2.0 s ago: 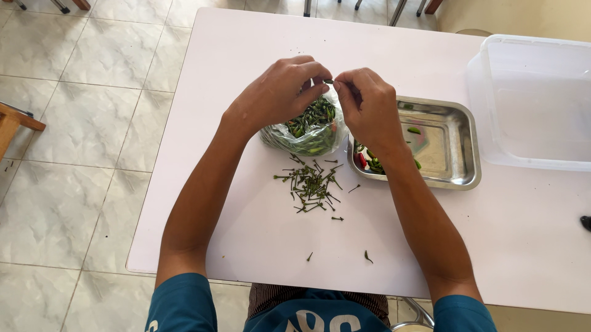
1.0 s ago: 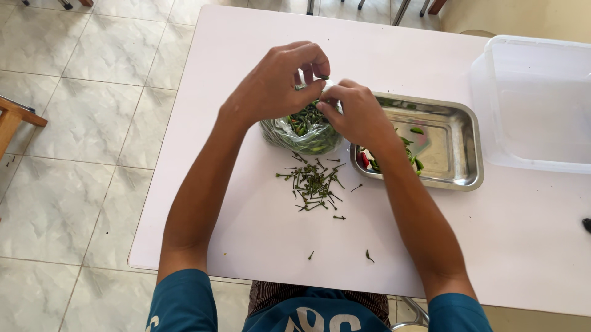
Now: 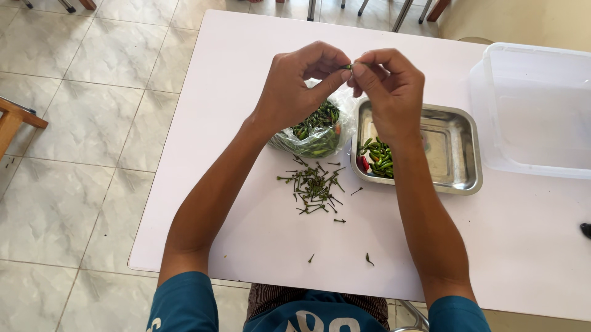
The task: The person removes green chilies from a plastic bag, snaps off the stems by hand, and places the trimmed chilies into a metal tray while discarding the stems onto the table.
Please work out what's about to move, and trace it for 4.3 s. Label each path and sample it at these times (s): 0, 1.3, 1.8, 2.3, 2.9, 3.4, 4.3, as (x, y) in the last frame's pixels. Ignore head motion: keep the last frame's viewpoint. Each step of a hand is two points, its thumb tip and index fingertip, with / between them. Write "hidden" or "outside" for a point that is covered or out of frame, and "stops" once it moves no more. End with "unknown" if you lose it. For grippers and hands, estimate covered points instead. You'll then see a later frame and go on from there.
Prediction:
small green chili: (346, 67) (337, 58) (330, 69) (334, 73) (342, 75) (344, 90) (347, 86)
left hand: (347, 74)/(345, 65) (335, 65)/(333, 56) (331, 73)/(327, 65) (331, 78)/(329, 71) (340, 79)/(339, 73) (336, 87)/(339, 82) (348, 94)/(338, 80)
right hand: (359, 67)/(360, 65) (315, 114)/(313, 105) (331, 98)/(332, 97) (322, 110)/(326, 108) (351, 77)/(344, 86) (358, 88)/(351, 100) (356, 87)/(351, 80)

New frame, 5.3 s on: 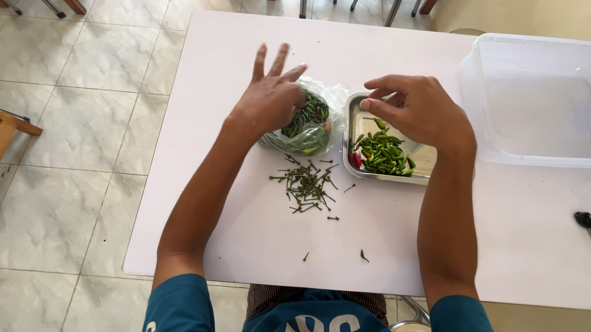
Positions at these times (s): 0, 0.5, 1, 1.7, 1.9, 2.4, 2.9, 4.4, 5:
small green chili: hidden (324, 72) (334, 68) (342, 78) (343, 84) (335, 71) (343, 75) hidden hidden
left hand: (291, 106)/(300, 114) (326, 75)/(326, 70) (322, 67)/(325, 55) (335, 74)/(337, 64) (333, 79)/(338, 69) (330, 82)/(330, 70) (341, 83)/(346, 68) (344, 88)/(341, 75) (284, 102)/(289, 103)
right hand: (364, 105)/(369, 88) (324, 92)/(331, 80) (337, 78)/(335, 75) (346, 82)/(347, 79) (354, 83)/(350, 84) (335, 89)/(337, 80) (353, 73)/(350, 71) (353, 76)/(340, 68) (368, 120)/(372, 107)

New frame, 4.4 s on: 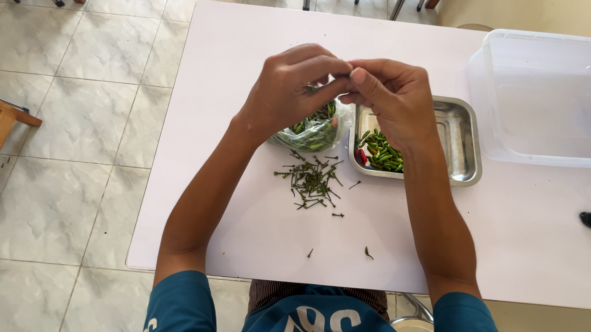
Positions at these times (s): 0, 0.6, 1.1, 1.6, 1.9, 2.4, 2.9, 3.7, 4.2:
slender green chili: hidden hidden hidden (330, 75) (338, 68) (353, 60) (359, 59) (352, 84) (333, 69)
green chili with curved stem: hidden hidden hidden hidden hidden (339, 55) (329, 35) (355, 78) (336, 53)
left hand: (349, 83)/(346, 70) (287, 96)/(292, 98) (287, 92)/(288, 98) (329, 66)/(328, 67) (334, 59)/(332, 58) (327, 54)/(324, 46) (333, 49)/(334, 36) (344, 85)/(345, 79) (329, 68)/(330, 59)
right hand: (358, 71)/(346, 63) (371, 116)/(375, 103) (370, 99)/(377, 84) (336, 93)/(338, 76) (336, 83)/(339, 82) (351, 74)/(349, 72) (353, 77)/(355, 76) (362, 85)/(357, 90) (336, 112)/(339, 126)

